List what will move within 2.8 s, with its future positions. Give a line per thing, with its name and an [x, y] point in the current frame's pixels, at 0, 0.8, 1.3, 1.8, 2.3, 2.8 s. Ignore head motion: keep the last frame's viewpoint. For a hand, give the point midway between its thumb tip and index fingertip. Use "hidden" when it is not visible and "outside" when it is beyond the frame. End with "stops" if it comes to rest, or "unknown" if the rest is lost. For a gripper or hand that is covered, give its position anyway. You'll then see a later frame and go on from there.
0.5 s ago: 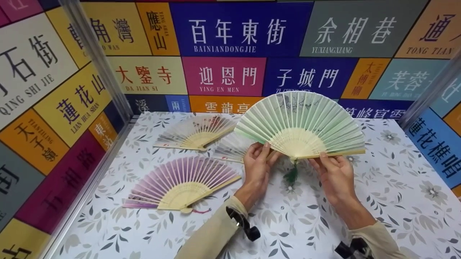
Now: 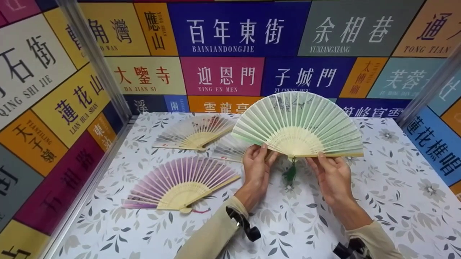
green folding fan with tassel: [297, 127] [312, 143] [324, 158] [333, 166] [341, 170] [339, 171]
left hand: [270, 140] [284, 150] [293, 161] [302, 169] [307, 172] [305, 172]
right hand: [324, 145] [338, 159] [349, 172] [359, 178] [364, 181] [365, 187]

